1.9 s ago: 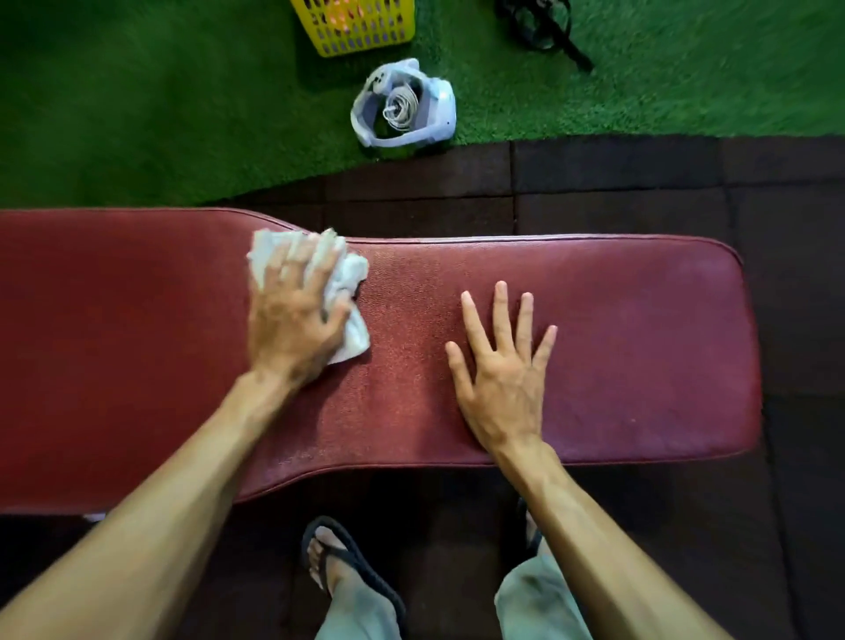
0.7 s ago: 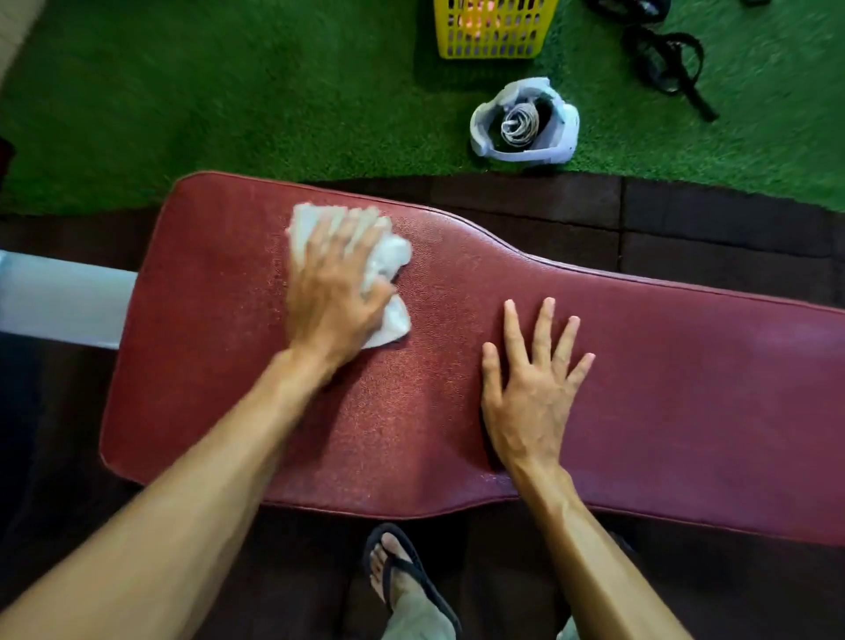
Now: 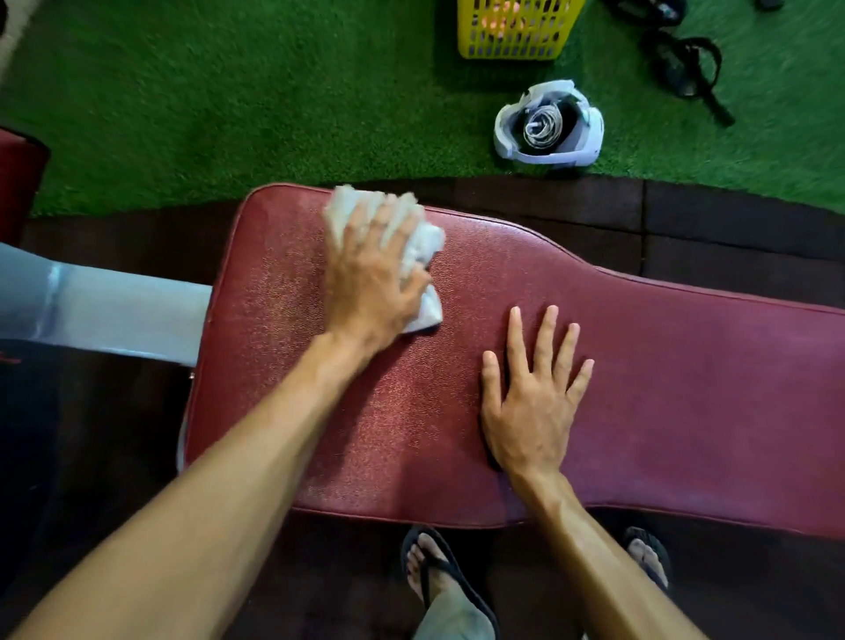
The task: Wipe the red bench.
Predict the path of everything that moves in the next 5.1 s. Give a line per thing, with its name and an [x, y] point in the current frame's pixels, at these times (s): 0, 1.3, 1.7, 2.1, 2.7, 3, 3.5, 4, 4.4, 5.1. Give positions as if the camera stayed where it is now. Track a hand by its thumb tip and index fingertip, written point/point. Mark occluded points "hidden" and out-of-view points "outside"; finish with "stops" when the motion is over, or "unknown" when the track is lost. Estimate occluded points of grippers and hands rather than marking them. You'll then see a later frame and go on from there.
white towel: [385, 257] [364, 275] [444, 455] [586, 336] [675, 338] [685, 451] [807, 420] [808, 364] outside outside
left hand: [417, 268]/[412, 218] [387, 296]/[391, 242] [442, 492]/[483, 433] [612, 362]/[612, 303] [706, 358]/[698, 303] [689, 481]/[711, 423] [826, 444]/[835, 386] [844, 378]/[824, 326] outside [804, 413]/[790, 358]
right hand: [493, 357]/[522, 314] [497, 359]/[522, 314] [613, 410]/[620, 359] [693, 418]/[702, 366] [781, 427]/[787, 373] [832, 437]/[831, 384] outside outside outside outside

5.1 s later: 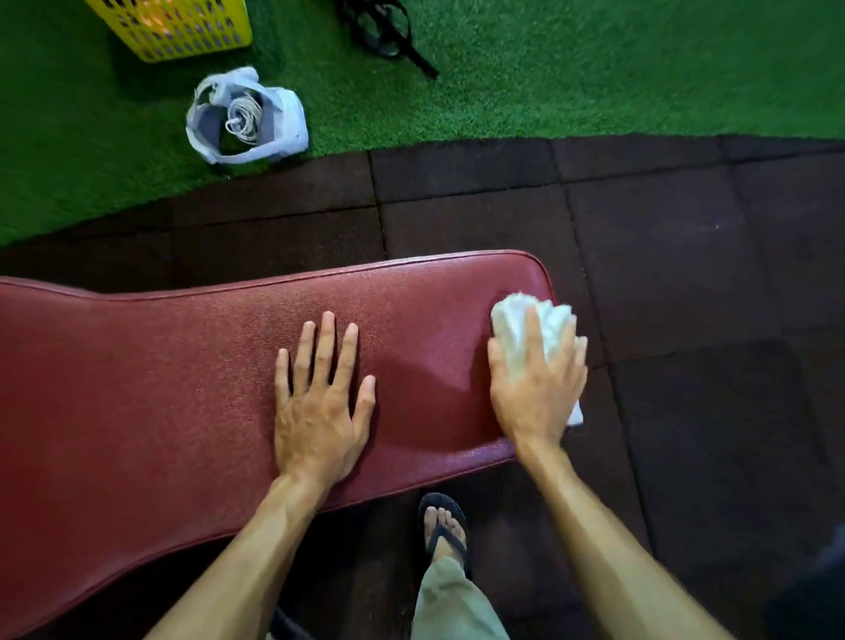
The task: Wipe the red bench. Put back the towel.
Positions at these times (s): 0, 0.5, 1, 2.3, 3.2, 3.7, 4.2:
white towel: [536, 356] [500, 377] [465, 376] outside outside outside outside
left hand: [365, 380]/[346, 329] [365, 381]/[345, 328] [365, 379]/[345, 328] outside outside outside outside
right hand: [495, 345]/[530, 312] [468, 390]/[482, 349] [424, 393]/[449, 339] outside outside outside outside

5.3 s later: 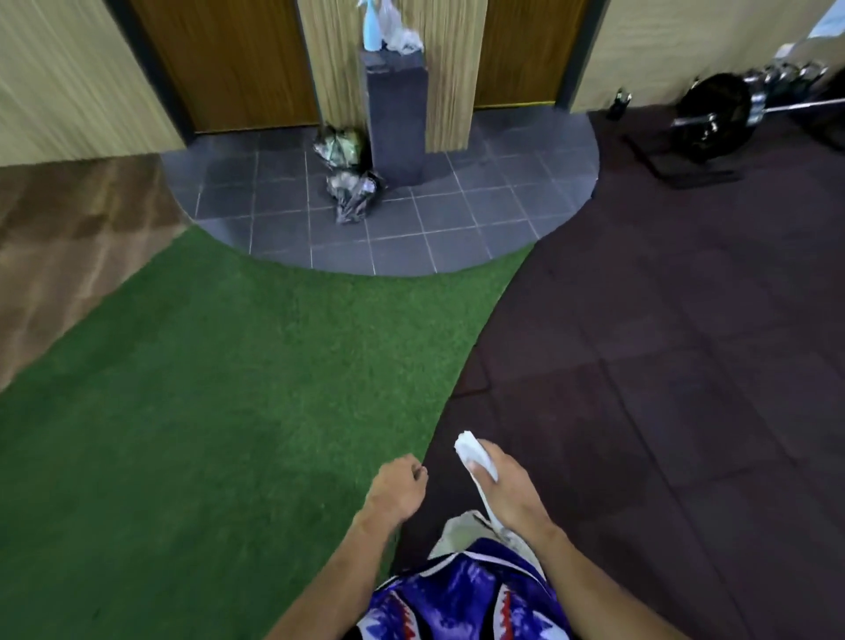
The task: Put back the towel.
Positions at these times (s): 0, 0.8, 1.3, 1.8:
white towel: [479, 472] [437, 166] [421, 82] [407, 40]
left hand: [421, 471]/[419, 481] [407, 159]/[404, 172] [393, 78]/[392, 89] [382, 42]/[378, 47]
right hand: [469, 463]/[471, 441] [429, 157]/[431, 158] [415, 75]/[417, 78] [401, 42]/[397, 42]

